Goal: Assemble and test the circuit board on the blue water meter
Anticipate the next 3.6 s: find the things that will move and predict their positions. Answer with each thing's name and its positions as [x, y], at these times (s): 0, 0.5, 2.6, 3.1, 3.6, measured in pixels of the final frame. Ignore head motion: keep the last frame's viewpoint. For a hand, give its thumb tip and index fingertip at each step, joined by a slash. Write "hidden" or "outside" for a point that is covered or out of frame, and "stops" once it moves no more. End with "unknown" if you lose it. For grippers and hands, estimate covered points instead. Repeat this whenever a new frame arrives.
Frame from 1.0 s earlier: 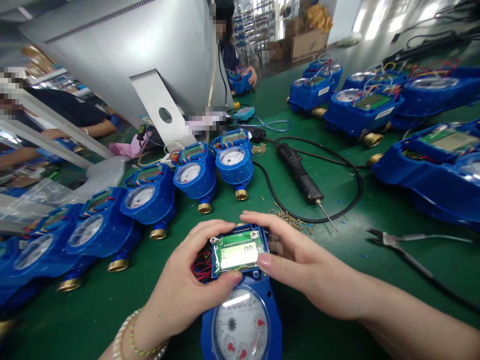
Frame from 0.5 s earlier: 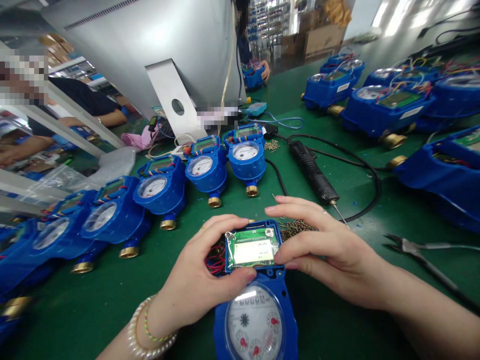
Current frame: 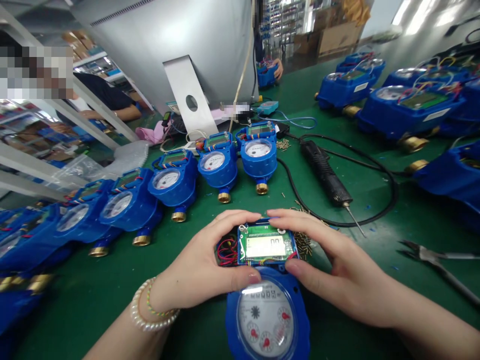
right hand: [290, 263]/[275, 225] [293, 263]/[266, 260] unknown

